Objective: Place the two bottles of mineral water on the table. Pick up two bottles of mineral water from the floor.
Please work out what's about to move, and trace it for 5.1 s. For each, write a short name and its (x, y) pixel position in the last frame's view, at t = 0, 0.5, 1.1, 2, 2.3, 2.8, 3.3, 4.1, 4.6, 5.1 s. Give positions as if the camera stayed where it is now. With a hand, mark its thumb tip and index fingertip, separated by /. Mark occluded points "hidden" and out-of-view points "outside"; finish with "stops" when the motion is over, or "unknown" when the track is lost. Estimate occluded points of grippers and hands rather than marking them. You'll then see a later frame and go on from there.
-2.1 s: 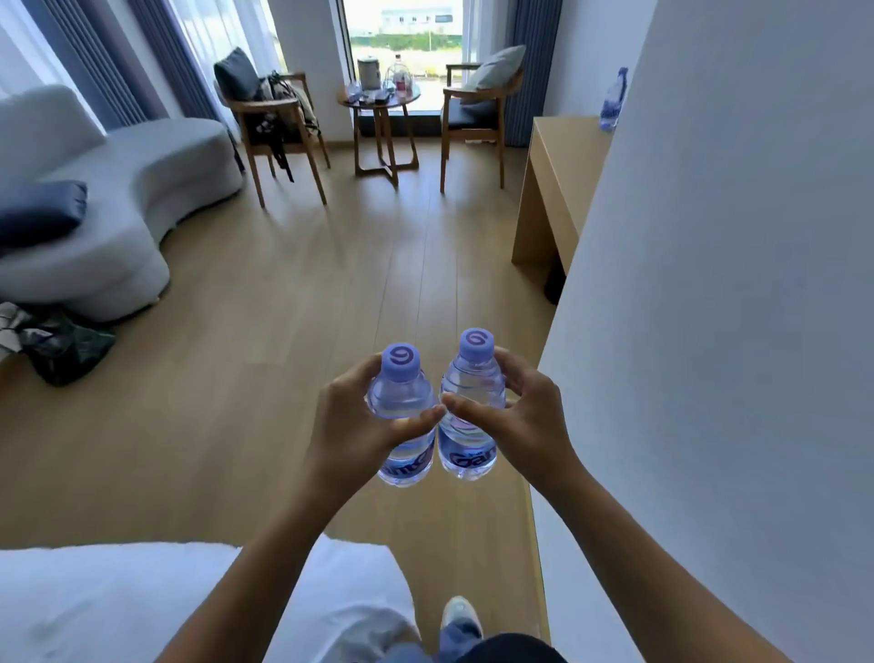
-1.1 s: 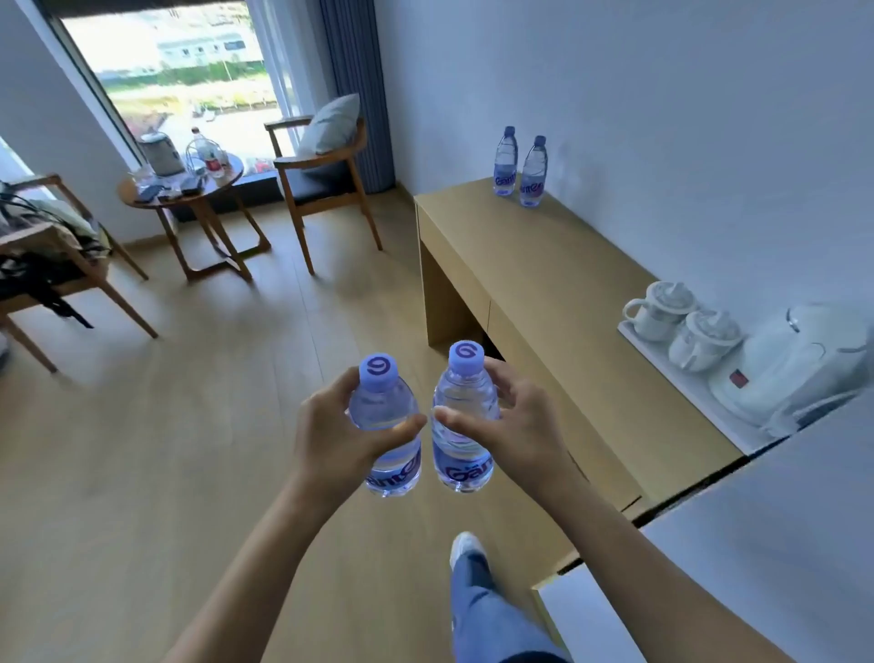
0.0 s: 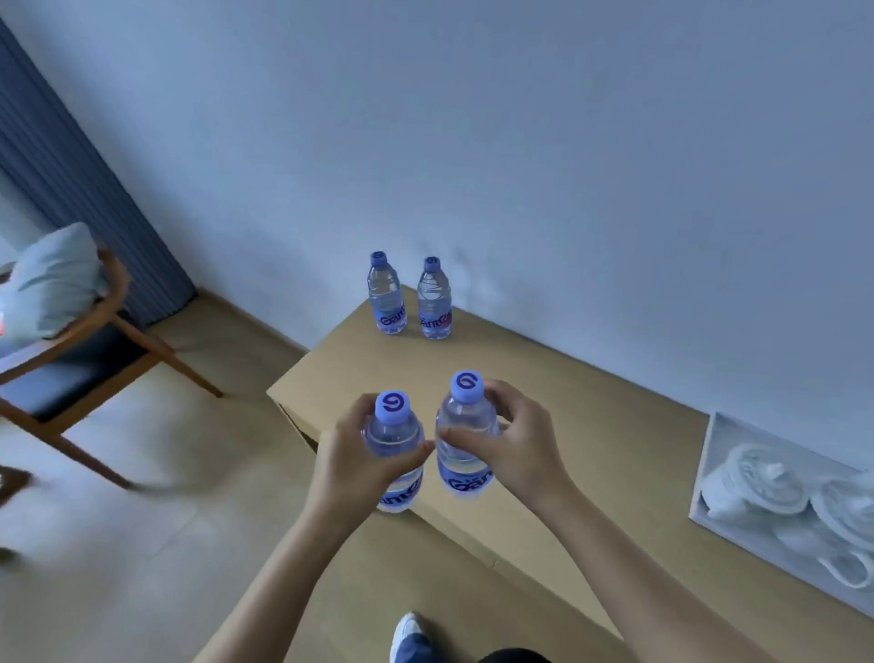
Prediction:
small water bottle with blue cap: (395, 451) (437, 364) (456, 354) (450, 358) (450, 358) (450, 358) hidden hidden hidden hidden
small water bottle with blue cap: (466, 433) (502, 358) (519, 355) (517, 359) (517, 359) (517, 359) hidden hidden hidden hidden
left hand: (433, 450)/(405, 413) (456, 367)/(436, 340) (475, 360)/(457, 331) (454, 349)/(443, 317) (448, 397)/(444, 363) (567, 599)/(588, 555) outside unknown
right hand: (442, 431)/(456, 398) (482, 347)/(498, 324) (504, 347)/(524, 327) (510, 356)/(552, 334) (517, 408)/(565, 393) outside outside unknown

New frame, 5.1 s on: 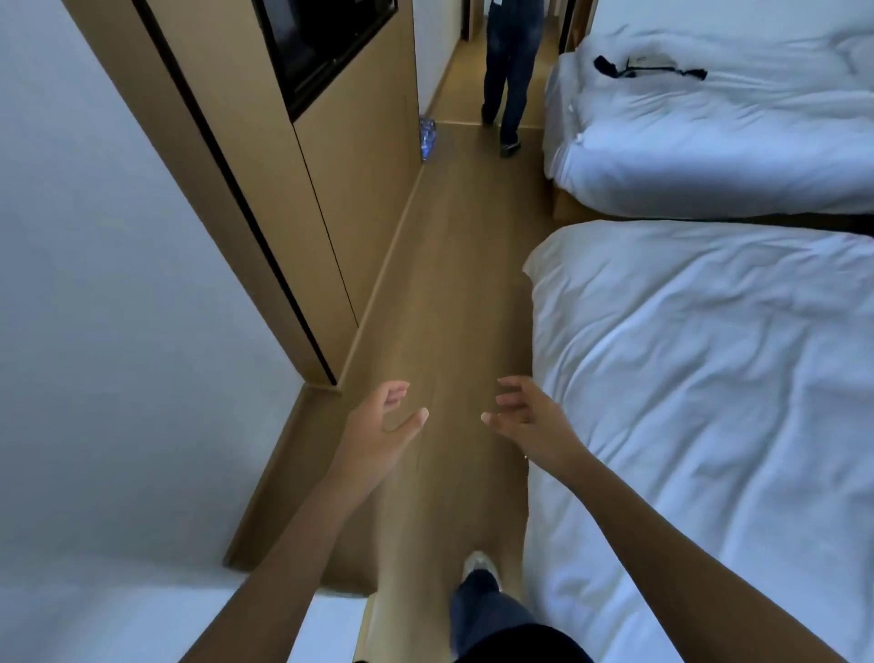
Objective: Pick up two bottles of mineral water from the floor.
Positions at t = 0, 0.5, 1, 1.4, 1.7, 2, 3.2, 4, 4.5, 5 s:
left hand: (428, 410)/(414, 383) (444, 248)/(434, 239) (427, 139)/(420, 134) (456, 100)/(451, 96) (472, 69)/(467, 65) (478, 57)/(473, 53) (471, 6)/(466, 2) (443, 11)/(438, 13) (437, 46)/(432, 49) (435, 108)/(430, 111)
right hand: (480, 411)/(497, 381) (487, 258)/(499, 246) (467, 160)/(477, 152) (486, 110)/(493, 105) (501, 77)/(507, 73) (502, 64)/(508, 61) (489, 12)/(490, 12) (456, 15)/(454, 16) (446, 44)/(442, 46) (441, 101)/(436, 103)

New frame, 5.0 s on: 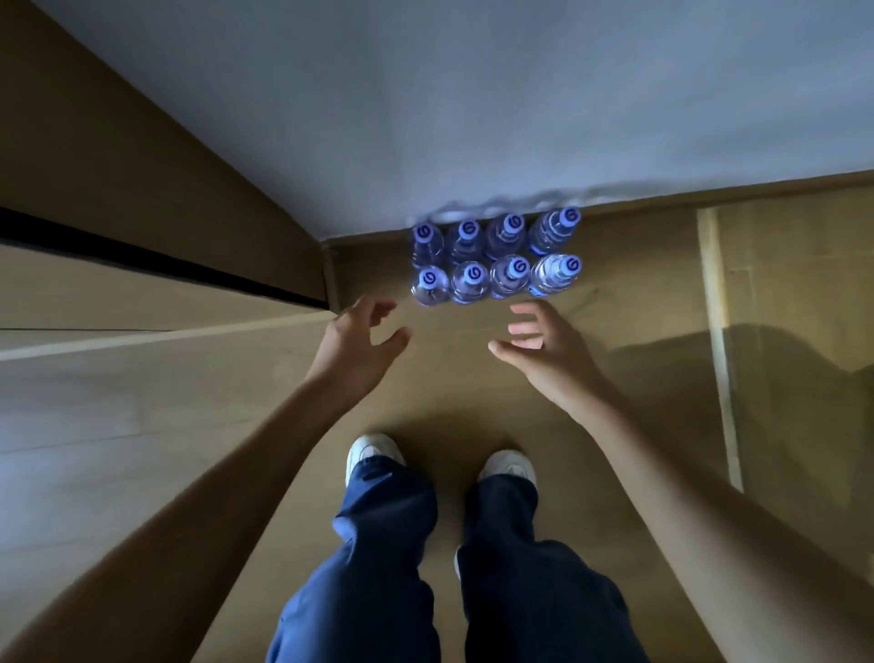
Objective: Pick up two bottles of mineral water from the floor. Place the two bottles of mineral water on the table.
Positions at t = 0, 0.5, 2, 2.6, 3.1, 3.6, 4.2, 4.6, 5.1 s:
small water bottle with blue cap: (432, 284) (429, 283) (428, 216) hidden hidden hidden hidden hidden hidden
small water bottle with blue cap: (470, 280) (472, 280) (509, 239) hidden hidden hidden hidden hidden hidden
left hand: (409, 328)/(395, 305) (445, 300)/(431, 269) (469, 237)/(448, 171) unknown
right hand: (490, 340)/(509, 305) (458, 299)/(483, 259) (491, 236)/(507, 204) unknown

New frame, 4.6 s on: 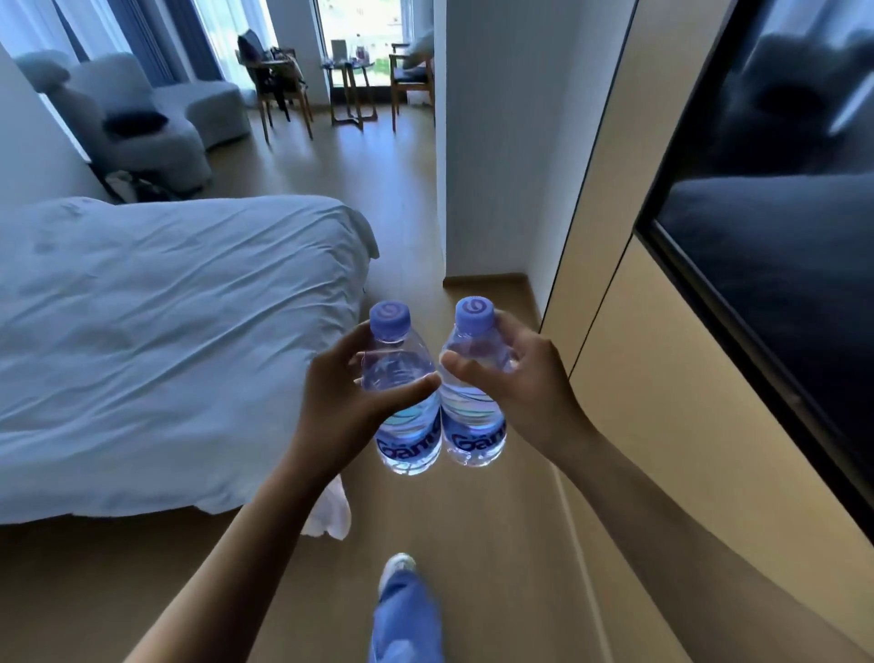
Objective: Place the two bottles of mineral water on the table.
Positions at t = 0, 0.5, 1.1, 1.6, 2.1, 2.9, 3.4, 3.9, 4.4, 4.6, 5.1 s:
small water bottle with blue cap: (402, 390) (343, 196) (376, 113) (370, 87) (353, 59) (378, 29) (378, 12) (385, 12) (398, 5) (403, 6) (417, 6)
small water bottle with blue cap: (474, 383) (389, 199) (406, 118) (394, 91) (374, 65) (394, 36) (393, 23) (398, 19) (410, 9) (415, 10) (426, 10)
left hand: (436, 384)/(412, 337) (365, 194)/(353, 166) (390, 109)/(380, 91) (381, 84)/(373, 69) (363, 58)/(357, 45) (386, 26)/(381, 19) (385, 13)/(383, 3) (392, 13)/(390, 4) (404, 6)/outside (409, 7)/outside (421, 9)/outside
right hand: (447, 353)/(459, 330) (368, 172)/(380, 165) (392, 100)/(398, 93) (383, 73)/(388, 72) (364, 48)/(371, 53) (388, 24)/(391, 25) (388, 13)/(391, 14) (394, 12)/(397, 11) (407, 3)/(410, 2) (412, 5)/(415, 4) (427, 4)/(429, 5)

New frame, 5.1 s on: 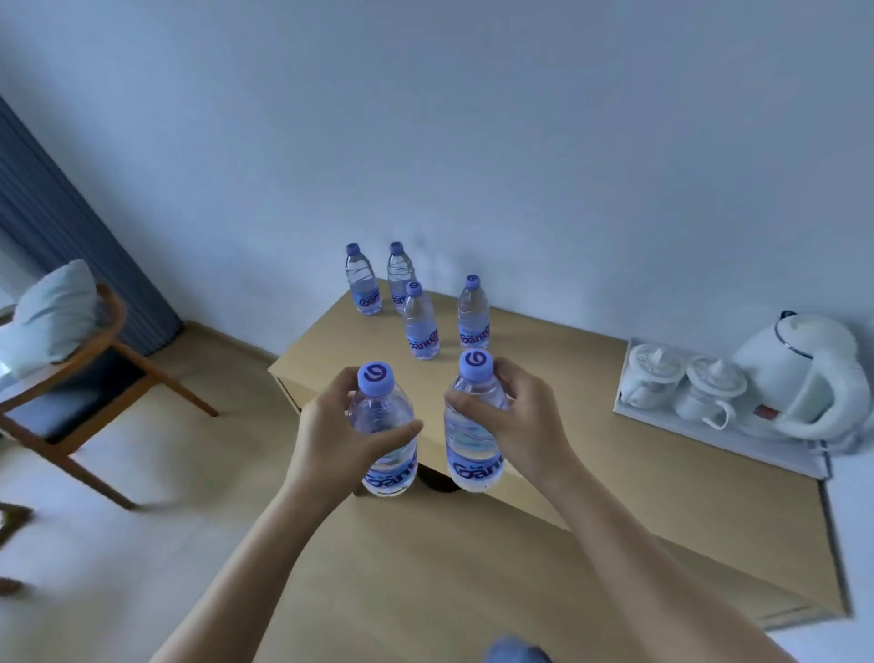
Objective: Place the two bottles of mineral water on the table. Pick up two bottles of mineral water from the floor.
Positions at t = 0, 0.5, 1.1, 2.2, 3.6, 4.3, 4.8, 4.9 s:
small water bottle with blue cap: (384, 429) (476, 360) (526, 323) (530, 325) hidden hidden hidden hidden
small water bottle with blue cap: (475, 421) (560, 339) (589, 310) (591, 311) hidden hidden hidden hidden
left hand: (420, 429)/(391, 386) (496, 365)/(473, 339) (539, 330)/(520, 308) (529, 347)/(502, 319) outside unknown
right hand: (449, 393)/(462, 388) (542, 321)/(553, 320) (577, 299)/(588, 296) (583, 315)/(617, 291) outside unknown

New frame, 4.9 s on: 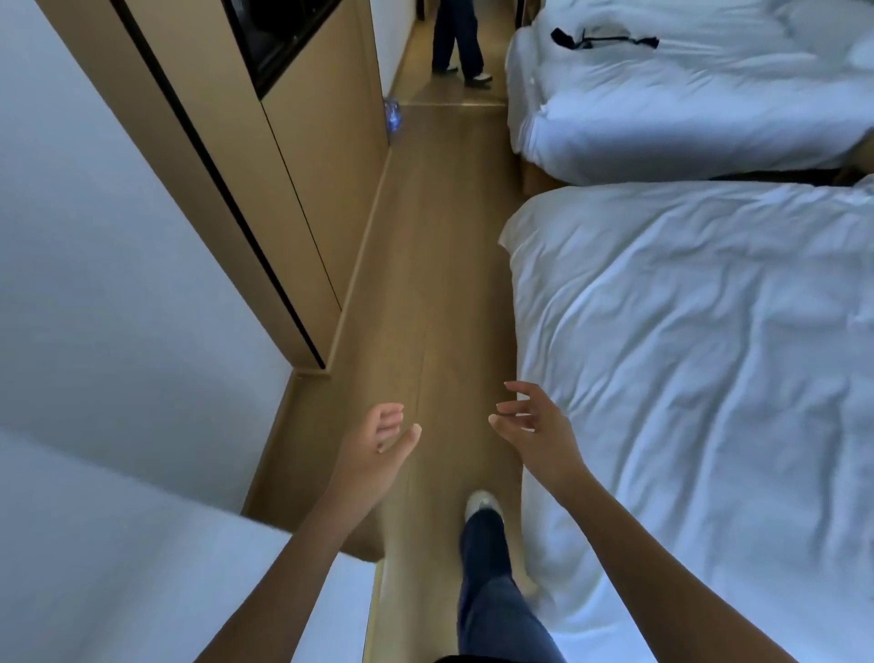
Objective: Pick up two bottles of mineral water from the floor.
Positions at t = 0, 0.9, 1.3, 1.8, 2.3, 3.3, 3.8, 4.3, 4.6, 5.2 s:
left hand: (419, 425)/(406, 402) (426, 158)/(418, 158) (415, 108)/(411, 104) (434, 53)/(430, 52) (436, 25)/(433, 26) outside outside outside outside (397, 30)/(394, 32)
right hand: (490, 413)/(502, 386) (469, 159)/(474, 153) (450, 109)/(453, 103) (466, 63)/(467, 62) (460, 30)/(462, 29) outside outside outside outside (403, 22)/(400, 26)

